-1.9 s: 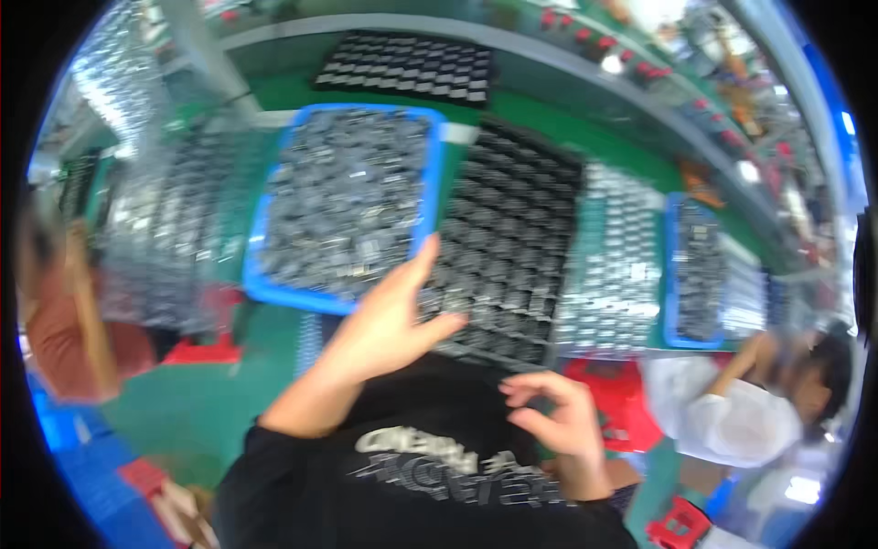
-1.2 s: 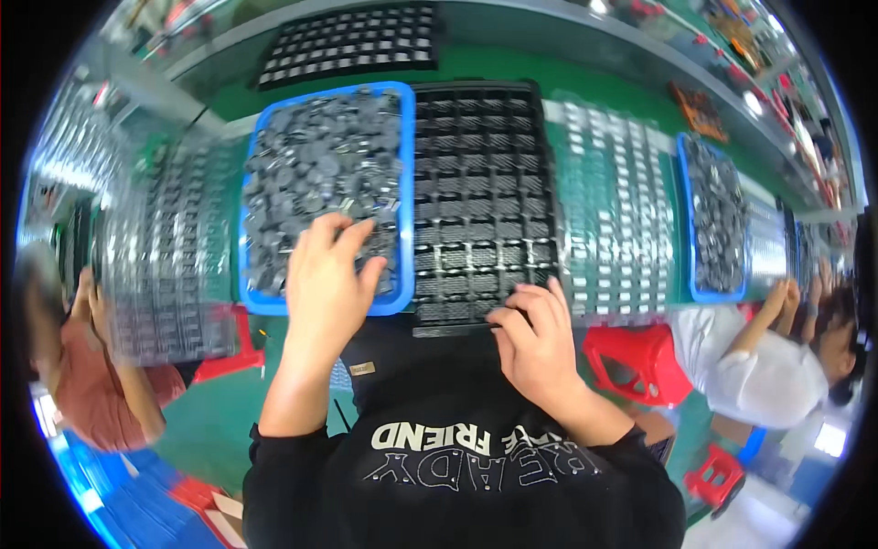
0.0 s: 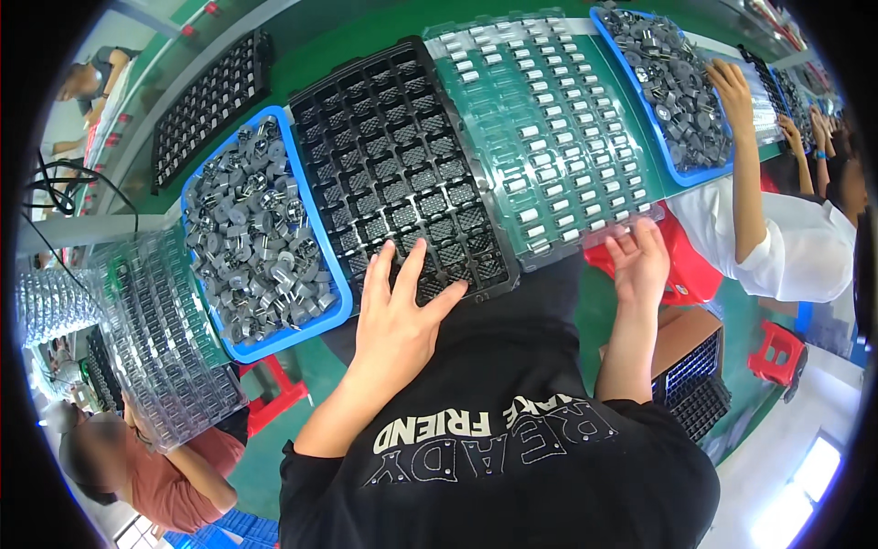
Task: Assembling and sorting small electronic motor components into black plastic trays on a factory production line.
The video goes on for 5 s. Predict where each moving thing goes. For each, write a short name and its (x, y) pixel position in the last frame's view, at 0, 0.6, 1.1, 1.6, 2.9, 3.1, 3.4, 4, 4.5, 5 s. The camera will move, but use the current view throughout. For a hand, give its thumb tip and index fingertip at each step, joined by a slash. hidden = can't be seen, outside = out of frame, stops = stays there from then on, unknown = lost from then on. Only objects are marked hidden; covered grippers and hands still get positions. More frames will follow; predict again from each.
gray round motor housing: hidden hidden hidden (295, 237) (362, 289) (386, 303) (460, 282) (480, 268) stops
gray round motor housing: hidden hidden hidden hidden hidden hidden hidden (278, 272) (257, 278) (274, 269)
small silver cylinder: hidden hidden hidden (544, 218) (376, 290) (396, 302) (468, 283) (482, 269) stops
left hand: (430, 310)/(460, 287) (421, 325)/(433, 282) (311, 253)/(290, 237) (308, 232)/(294, 233) (367, 310)/(382, 246) (410, 319)/(396, 266) (397, 314)/(346, 263) (289, 269)/(272, 252) (273, 269)/(259, 256) (265, 289)/(263, 236)
right hand: (642, 221)/(639, 219) (629, 236)/(634, 246) (532, 206)/(551, 199) (560, 217)/(556, 207) (390, 302)/(381, 269) (416, 309)/(414, 294) (489, 286)/(494, 280) (515, 264)/(502, 248) (537, 123)/(548, 116) (554, 115)/(551, 105)

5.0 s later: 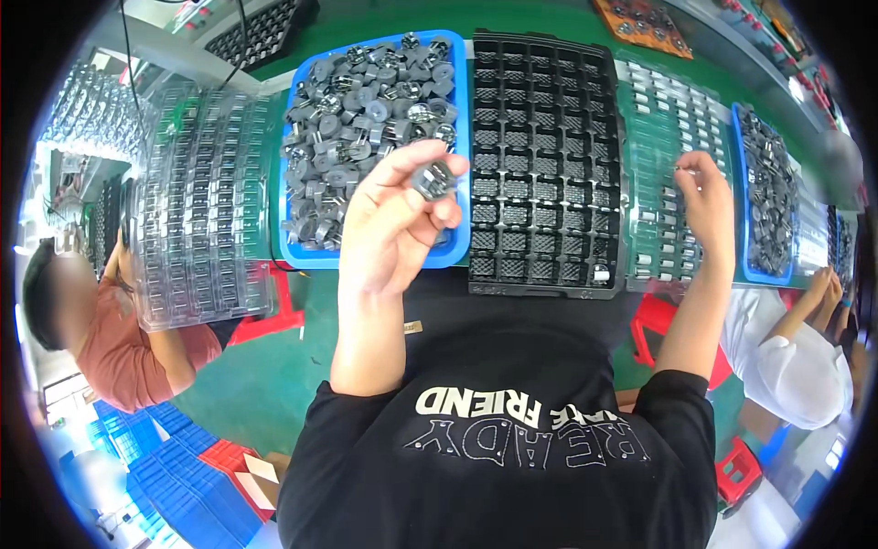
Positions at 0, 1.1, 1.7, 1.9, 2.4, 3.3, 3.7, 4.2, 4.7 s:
gray round motor housing: (434, 180) (536, 235) (574, 273) stops
gray round motor housing: hidden hidden (390, 200) (375, 186) (374, 174) (519, 206) (539, 220) (535, 226) (545, 264)
small silver cylinder: hidden (548, 239) (568, 267) (572, 274) (572, 274) (572, 274) hidden hidden hidden
small silver cylinder: hidden hidden hidden hidden hidden (627, 202) (554, 225) (547, 233) (549, 265)
left hand: (411, 195)/(431, 142) (529, 242)/(533, 212) (395, 211)/(395, 184) (370, 195)/(372, 171) (353, 170)/(379, 139) (481, 201)/(507, 174) (530, 234)/(528, 164) (529, 244)/(526, 180) (508, 268)/(482, 188)
right hand: (681, 175)/(681, 165) (544, 252)/(563, 232) (582, 284)/(583, 278) (645, 243)/(652, 219) (662, 194)/(677, 192) (627, 211)/(631, 189) (540, 248)/(563, 210) (539, 246)/(553, 214) (567, 272)/(571, 264)

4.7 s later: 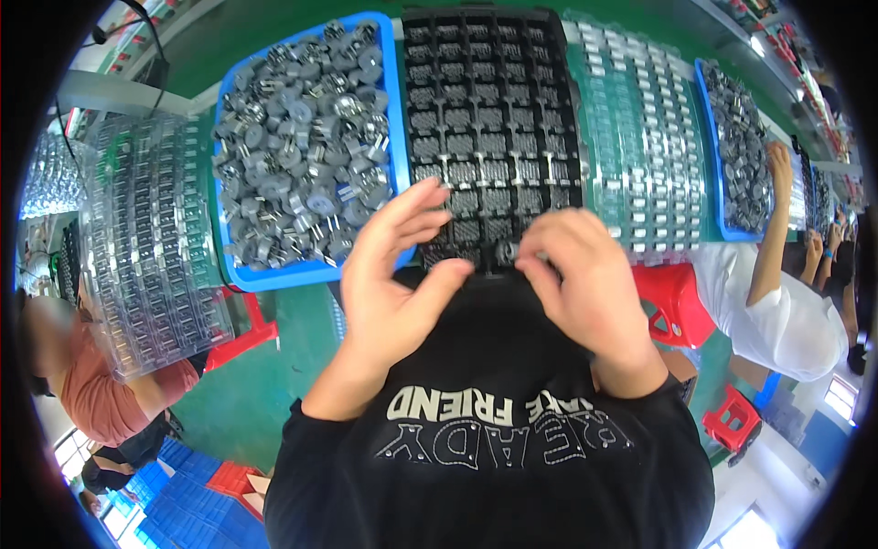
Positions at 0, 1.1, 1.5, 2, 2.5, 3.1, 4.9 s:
orange parts tray: hidden outside outside outside outside (279, 115) outside
left hand: (465, 264)/(424, 181) (276, 282)/(256, 267) (258, 282)/(242, 265) (265, 242)/(246, 222) (310, 228)/(260, 201) (406, 190)/(347, 128) (406, 224)/(391, 199)
right hand: (532, 259)/(535, 251) outside outside outside outside outside/(371, 20) outside

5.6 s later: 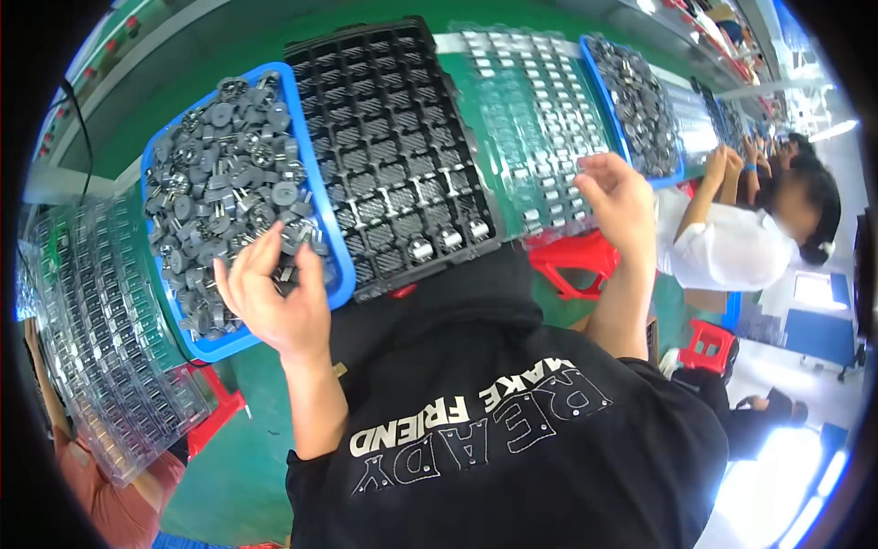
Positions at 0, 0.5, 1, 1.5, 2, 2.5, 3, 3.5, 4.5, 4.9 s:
gray round motor housing: hidden hidden (264, 260) (295, 242) (323, 248) (379, 255) (372, 272) (381, 273) (410, 260) (410, 260)
gray round motor housing: hidden hidden hidden hidden hidden hidden hidden hidden (228, 267) (310, 243)
small silver cylinder: hidden hidden hidden (550, 211) (547, 217) (433, 238) (392, 270) (395, 273) (411, 260) (411, 260)
left hand: (299, 244)/(277, 232) (304, 246)/(288, 222) (270, 248)/(257, 218) (295, 263)/(278, 207) (306, 266)/(307, 214) (379, 275)/(371, 222) (370, 294)/(360, 235) (383, 291)/(374, 239) (236, 268)/(221, 246) (307, 264)/(285, 220)
right hand: (569, 183)/(571, 163) (482, 270)/(495, 247) (540, 203)/(556, 189) (540, 216)/(549, 201) (550, 222)/(543, 208) (442, 246)/(430, 221) (391, 304)/(390, 252) (395, 298)/(394, 256) (481, 210)/(483, 190) (527, 171)/(537, 162)

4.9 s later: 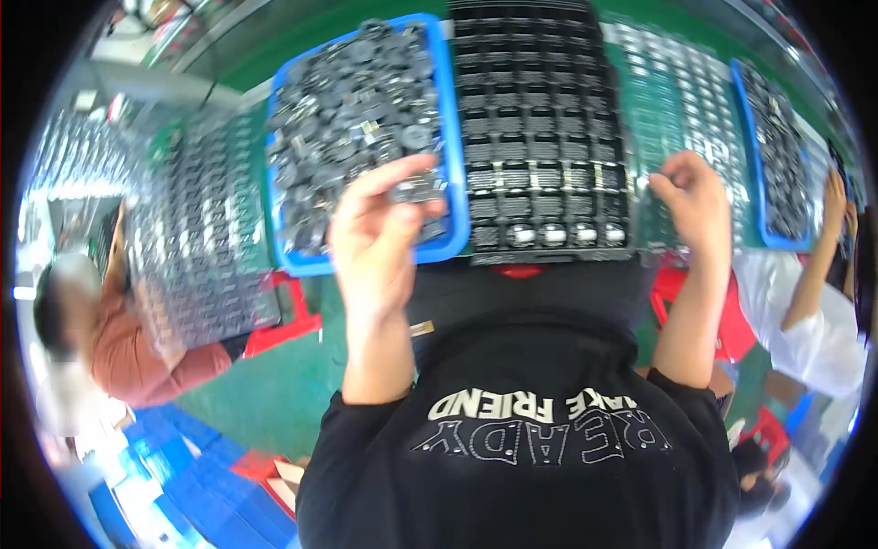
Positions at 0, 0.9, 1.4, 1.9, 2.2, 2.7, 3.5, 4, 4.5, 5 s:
gray round motor housing: (416, 189) (500, 214) (503, 227) (510, 212) (480, 234) stops
gray round motor housing: hidden hidden hidden hidden hidden (306, 237) (371, 198) (514, 215) (518, 219) (510, 227)
small silver cylinder: hidden (596, 205) (517, 231) (515, 213) (483, 234) stops
small silver cylinder: hidden hidden hidden hidden hidden hidden (689, 163) (648, 182) (567, 221) (525, 231)
left hand: (408, 209)/(396, 162) (492, 226)/(498, 182) (496, 246)/(500, 192) (479, 243)/(460, 195) (359, 222)/(342, 198) (324, 226)/(315, 209) (377, 207)/(355, 194) (507, 228)/(525, 193) (517, 239)/(525, 190) (511, 249)/(518, 193)
right hand: (655, 181)/(667, 175) (604, 210)/(603, 188) (513, 252)/(518, 214) (533, 221)/(540, 213) (500, 241)/(504, 232) (655, 176)/(665, 159) (688, 171)/(685, 159) (542, 240)/(523, 226) (563, 232)/(560, 199) (528, 241)/(529, 211)

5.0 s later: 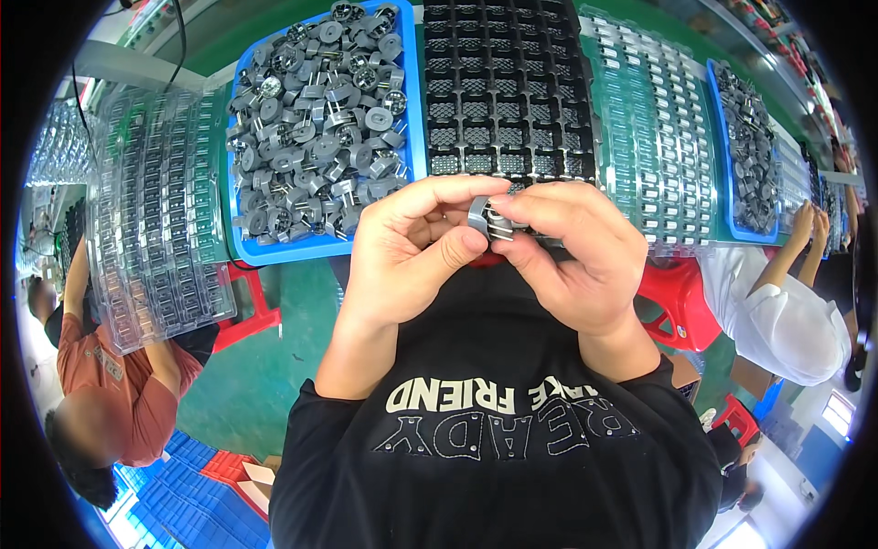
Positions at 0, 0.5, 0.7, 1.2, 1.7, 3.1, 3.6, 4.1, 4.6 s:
gray round motor housing: (486, 217) (583, 179) (586, 197) (585, 199) (585, 199) hidden hidden hidden hidden
gray round motor housing: hidden hidden hidden (287, 155) (330, 188) (479, 205) (477, 214) (525, 197) hidden
small silver cylinder: (501, 221) (589, 181) (590, 196) (586, 199) (586, 199) hidden hidden hidden hidden
small silver cylinder: hidden hidden hidden hidden (647, 197) (493, 213) (489, 220) (533, 198) hidden
left hand: (485, 240)/(493, 183) (411, 197)/(410, 154) (349, 182)/(366, 151) (290, 168)/(293, 133) (330, 201)/(314, 162) (438, 160)/(499, 198) (450, 169)/(476, 230) (479, 230)/(482, 204) (213, 541)/outside
right hand: (502, 232)/(506, 201) (597, 199)/(601, 193) (604, 206)/(609, 197) (658, 176)/(667, 166) (648, 202)/(646, 190) (482, 246)/(496, 201) (485, 233)/(494, 196) (540, 210)/(548, 202) (493, 209)/(492, 199)

